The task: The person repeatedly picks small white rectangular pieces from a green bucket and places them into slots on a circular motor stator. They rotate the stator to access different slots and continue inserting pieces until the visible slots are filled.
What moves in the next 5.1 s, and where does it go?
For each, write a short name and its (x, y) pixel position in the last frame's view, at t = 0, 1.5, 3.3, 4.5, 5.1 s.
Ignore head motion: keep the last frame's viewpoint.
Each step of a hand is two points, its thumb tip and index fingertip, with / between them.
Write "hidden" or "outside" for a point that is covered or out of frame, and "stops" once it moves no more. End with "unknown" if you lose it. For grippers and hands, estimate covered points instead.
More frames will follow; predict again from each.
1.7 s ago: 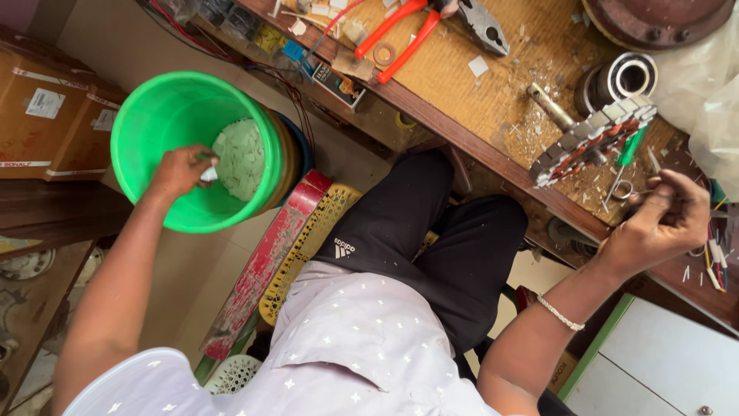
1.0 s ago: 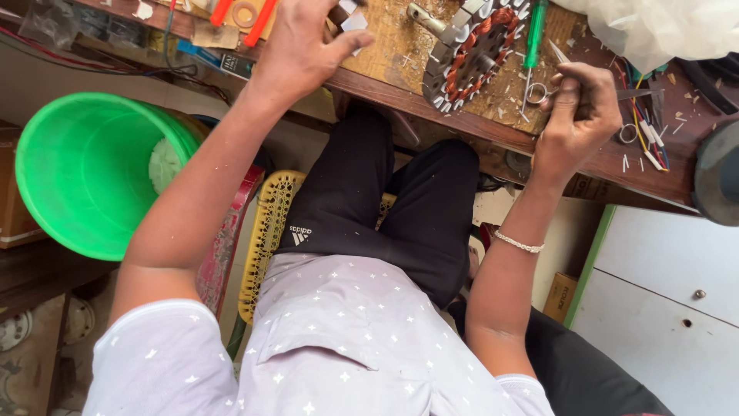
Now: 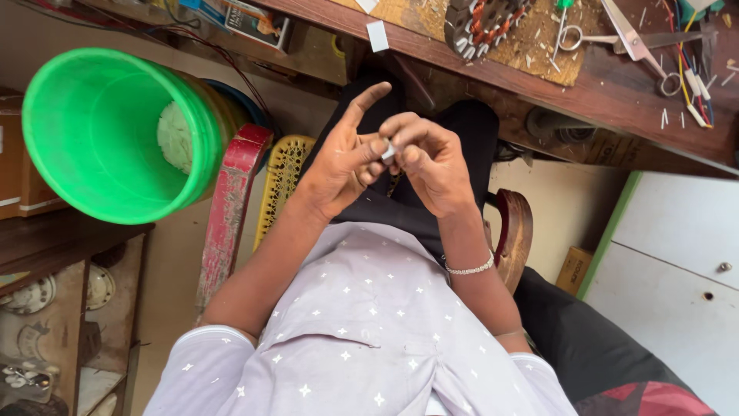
circular motor stator with copper windings: (485, 21) (485, 21) (495, 11) outside outside
small white folded insulation piece: (388, 150) (437, 139) hidden outside hidden
left hand: (390, 136)/(387, 81) (431, 137)/(427, 140) outside (502, 8)/outside outside
right hand: (407, 146)/(394, 134) (437, 143)/(448, 142) unknown

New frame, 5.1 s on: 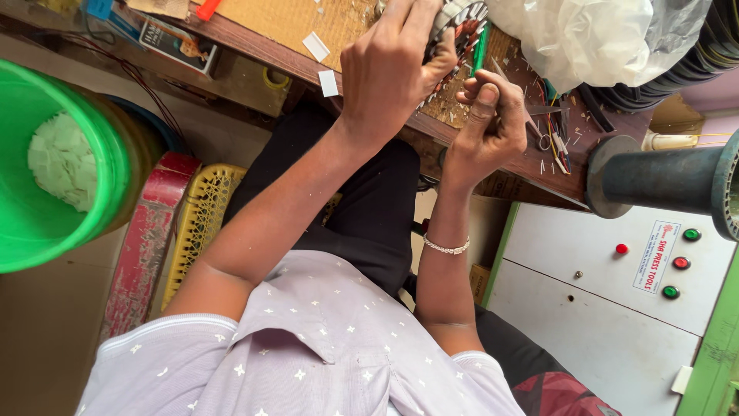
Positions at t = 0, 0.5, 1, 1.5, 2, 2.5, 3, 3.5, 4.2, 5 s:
circular motor stator with copper windings: (453, 35) (448, 47) (452, 51) (446, 64) (455, 120) (479, 124) (457, 65) (465, 57) (457, 51) (458, 60)
left hand: (448, 28)/outside (434, 46)/(427, 17) (453, 33)/(425, 31) (443, 70)/(424, 58) (452, 144)/(446, 121) (466, 144)/(485, 117) (450, 63)/(451, 36) (453, 69)/(443, 32) stops
right hand: (487, 84)/(480, 73) (478, 76)/(469, 66) (469, 89)/(462, 80) (438, 90)/(486, 35) (445, 114)/(466, 109) (467, 113)/(488, 107) (456, 77)/(489, 30) (469, 66)/(506, 20) (469, 77)/(459, 47) (470, 88)/(502, 28)

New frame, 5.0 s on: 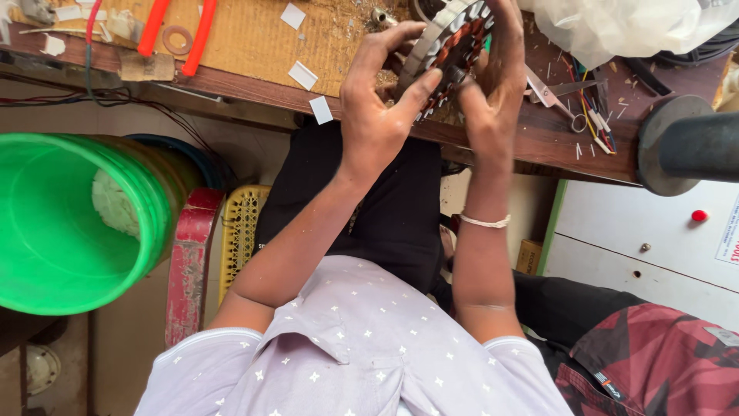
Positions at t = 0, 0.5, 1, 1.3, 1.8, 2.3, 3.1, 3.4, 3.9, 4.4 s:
circular motor stator with copper windings: (445, 55) (455, 74) (463, 123) (457, 131) (466, 140) (472, 129) (466, 143) (464, 146) (468, 139) (476, 125)
left hand: (438, 73)/(419, 32) (433, 97)/(431, 61) (439, 140)/(448, 108) (435, 155)/(442, 130) (455, 159)/(460, 130) (461, 146)/(466, 111) (453, 166)/(462, 131) (443, 184)/(452, 155) (453, 162)/(461, 136) (463, 144)/(465, 117)
right hand: (471, 77)/(498, 3) (455, 80)/(470, 37) (461, 140)/(487, 105) (442, 163)/(472, 137) (462, 169)/(486, 143) (477, 147)/(495, 123) (462, 173)/(485, 144) (460, 188)/(483, 150) (472, 170)/(491, 127) (488, 150)/(500, 105)

